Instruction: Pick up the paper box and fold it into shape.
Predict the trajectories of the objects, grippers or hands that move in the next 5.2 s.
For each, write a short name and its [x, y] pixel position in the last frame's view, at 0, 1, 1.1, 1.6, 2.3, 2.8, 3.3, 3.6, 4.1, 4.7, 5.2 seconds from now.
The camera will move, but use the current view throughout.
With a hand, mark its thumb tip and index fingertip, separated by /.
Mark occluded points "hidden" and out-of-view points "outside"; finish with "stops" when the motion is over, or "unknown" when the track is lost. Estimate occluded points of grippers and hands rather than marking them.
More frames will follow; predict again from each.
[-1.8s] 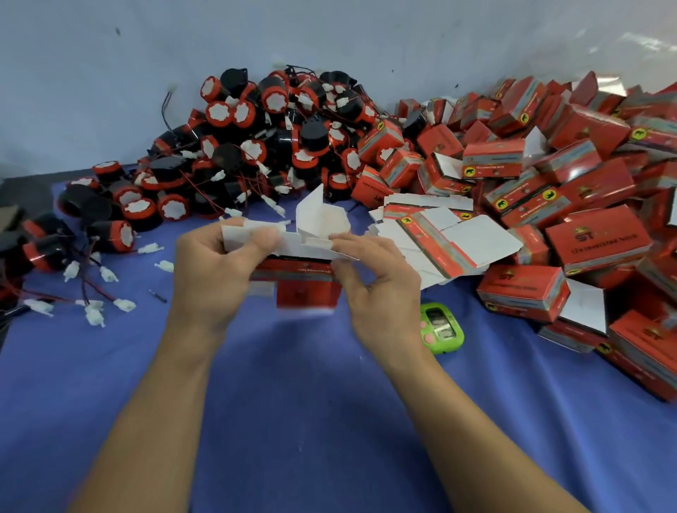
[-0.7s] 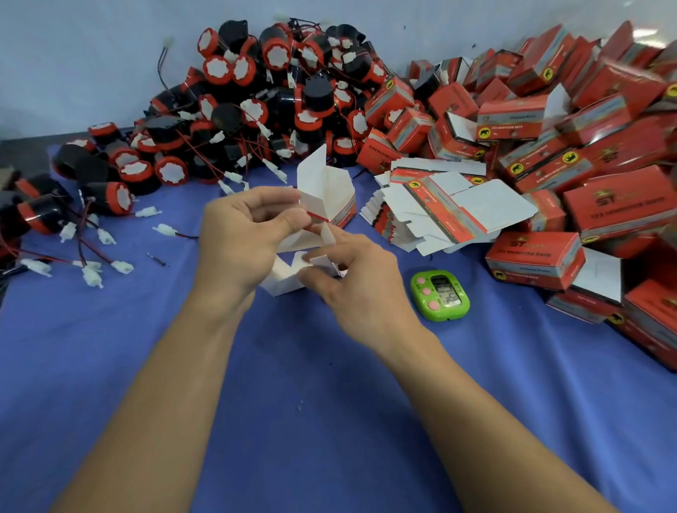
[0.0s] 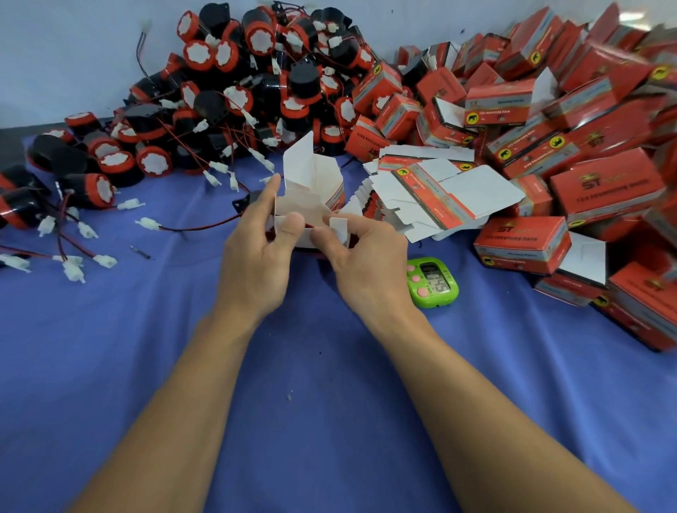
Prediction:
red paper box: [307, 227] [306, 234] [309, 235] [308, 232] [324, 242] [313, 241] [325, 239] [322, 247] [319, 253] [324, 256] [327, 257]
left hand: [294, 210]/[277, 174] [299, 221]/[283, 187] [307, 231]/[291, 194] [299, 225]/[304, 201] [295, 227]/[307, 205] [306, 253]/[315, 211] [308, 224]/[316, 201] [296, 234]/[314, 218] [304, 253]/[318, 225] [313, 230]/[313, 217] [299, 219]/[310, 218]
right hand: [317, 222]/[319, 235] [326, 248]/[314, 225] [332, 253]/[316, 231] [321, 239]/[320, 225] [377, 197]/[371, 175] [323, 242]/[314, 210] [332, 218]/[316, 210] [332, 240]/[314, 217] [321, 254]/[314, 224] [324, 230]/[311, 233] [331, 212]/[318, 233]

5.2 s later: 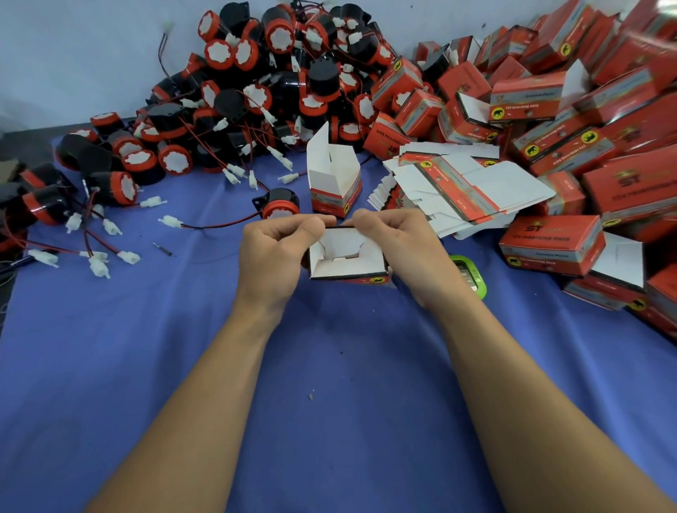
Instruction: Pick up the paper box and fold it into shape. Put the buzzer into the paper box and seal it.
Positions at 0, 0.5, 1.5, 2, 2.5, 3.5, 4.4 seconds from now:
red paper box: [348, 255] [335, 256] [322, 234] [332, 233] [337, 227] [348, 229] [191, 188]
left hand: [320, 217]/[331, 215] [317, 204]/[331, 212] [328, 262]/[330, 217] [312, 248]/[318, 224] [322, 242]/[301, 228] [326, 266]/[330, 259] [215, 242]/[203, 217]
right hand: [353, 210]/[339, 231] [341, 211]/[337, 231] [338, 251]/[328, 252] [345, 232]/[343, 239] [342, 229]/[340, 240] [371, 226]/[374, 222] [331, 227]/[307, 193]

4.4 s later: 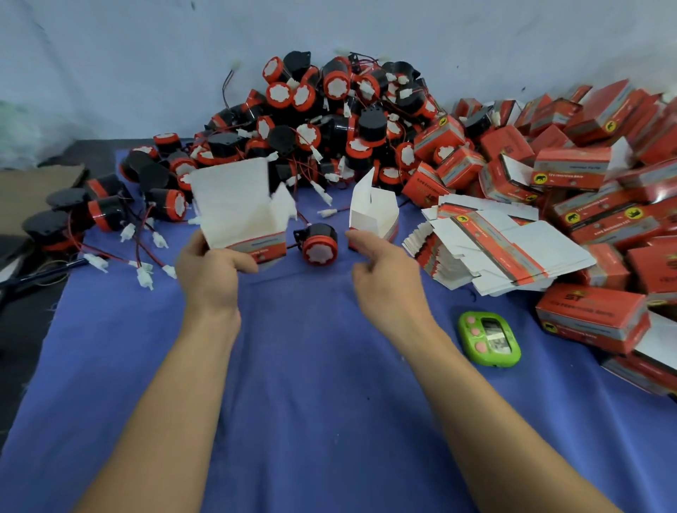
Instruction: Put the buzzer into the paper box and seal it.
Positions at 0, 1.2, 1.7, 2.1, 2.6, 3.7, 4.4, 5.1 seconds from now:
red paper box: [243, 217] [315, 253] [330, 282] [349, 263] [351, 270] [348, 272] [354, 281] [368, 283]
black and red buzzer with wire: [318, 244] [368, 302] [345, 248] [337, 276] [336, 275] [339, 280] [346, 287] [355, 284]
left hand: [257, 270]/[248, 244] [294, 289]/[296, 257] [333, 310]/[339, 272] [340, 313]/[347, 265] [342, 269]/[340, 250] [345, 276]/[346, 258] [364, 277]/[344, 272] [367, 295]/[365, 266]
right hand: [367, 268]/[348, 232] [369, 300]/[381, 246] [334, 276]/[335, 228] [343, 305]/[344, 278] [385, 266]/[377, 220] [381, 284]/[364, 284] [386, 306]/[366, 307] [386, 284]/[396, 267]

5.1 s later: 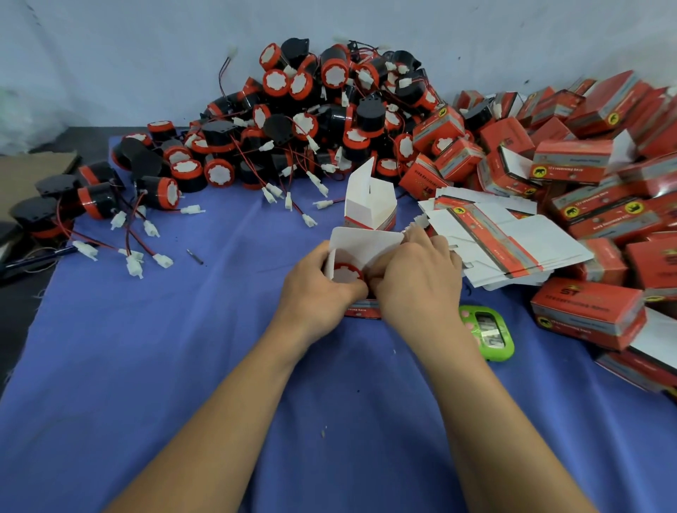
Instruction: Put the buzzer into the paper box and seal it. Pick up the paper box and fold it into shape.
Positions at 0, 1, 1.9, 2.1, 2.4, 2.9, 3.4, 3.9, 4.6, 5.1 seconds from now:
red paper box: [362, 275] [355, 272] [352, 284] [352, 286] [354, 287] [352, 288] [352, 288] [353, 289] [397, 239] outside
left hand: [360, 287]/[359, 258] [367, 273]/[345, 262] [337, 270]/[350, 252] [333, 271]/[350, 259] [327, 285]/[350, 269] [343, 285]/[350, 266] [344, 280]/[348, 267] [342, 283]/[351, 270] [328, 239]/[349, 233] [348, 266]/[360, 266]
right hand: [380, 277]/[391, 259] [394, 268]/[366, 241] [369, 278]/[370, 260] [365, 276]/[355, 256] [387, 282]/[351, 263] [370, 287]/[351, 265] [366, 289]/[354, 268] [369, 287]/[383, 271] [402, 253]/[436, 246] [441, 271]/[479, 239]

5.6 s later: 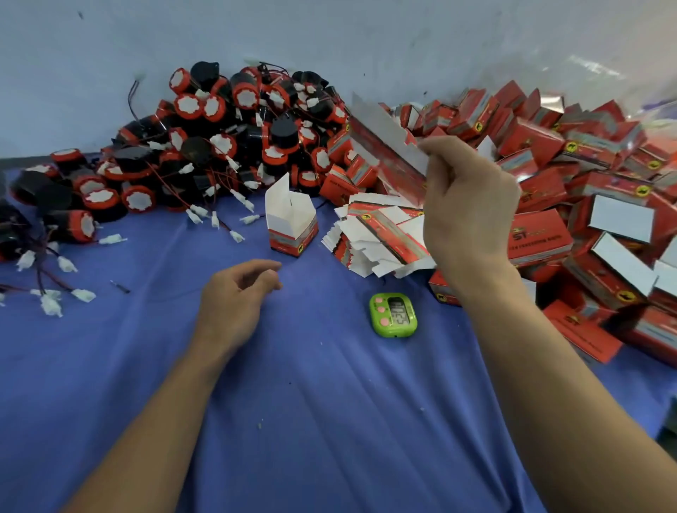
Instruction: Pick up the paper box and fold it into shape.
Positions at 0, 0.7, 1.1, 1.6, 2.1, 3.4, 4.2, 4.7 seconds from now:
red paper box: [389, 151] [255, 261] [246, 258] [252, 241] [264, 248] [288, 272] [285, 272] [291, 279]
left hand: [273, 270]/[281, 264] [234, 221]/[238, 224] [226, 226]/[228, 216] [265, 242]/[239, 181] [249, 255]/[223, 191] [276, 254]/[272, 242] [263, 262]/[273, 253] [271, 271]/[285, 240]
right hand: [442, 154]/[421, 142] [311, 247]/[299, 230] [289, 262]/[291, 242] [273, 263]/[270, 267] [302, 252]/[295, 253] [311, 257]/[298, 247] [303, 256]/[293, 249] [294, 274]/[277, 254]

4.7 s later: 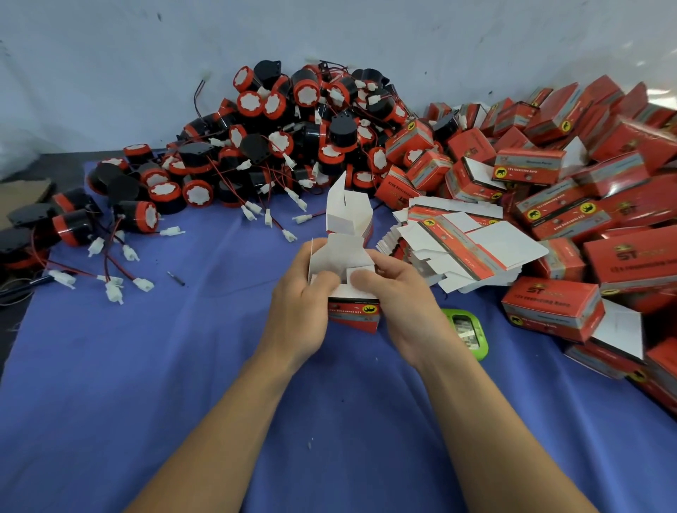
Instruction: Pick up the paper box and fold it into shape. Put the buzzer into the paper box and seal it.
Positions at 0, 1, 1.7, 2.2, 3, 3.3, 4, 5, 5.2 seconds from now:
red paper box: [347, 286] [351, 297] [349, 299] [355, 298] [320, 268] [301, 260] [286, 246] [278, 251] [284, 251]
black and red buzzer with wire: [343, 133] [343, 133] [343, 133] [343, 133] [343, 133] [343, 133] [340, 129] [400, 200] hidden
left hand: [329, 276]/[344, 242] [339, 284]/[351, 266] [334, 269]/[342, 253] [339, 280]/[356, 266] [308, 269]/[301, 232] [300, 289]/[283, 235] [285, 283]/[274, 226] [267, 283]/[265, 253] [274, 282]/[271, 251]
right hand: [351, 280]/[335, 257] [357, 284]/[355, 272] [359, 271]/[337, 244] [371, 263]/[349, 237] [335, 315]/[317, 276] [335, 296]/[317, 272] [322, 150]/[348, 117] [406, 221]/[398, 180] [334, 273]/[313, 268]

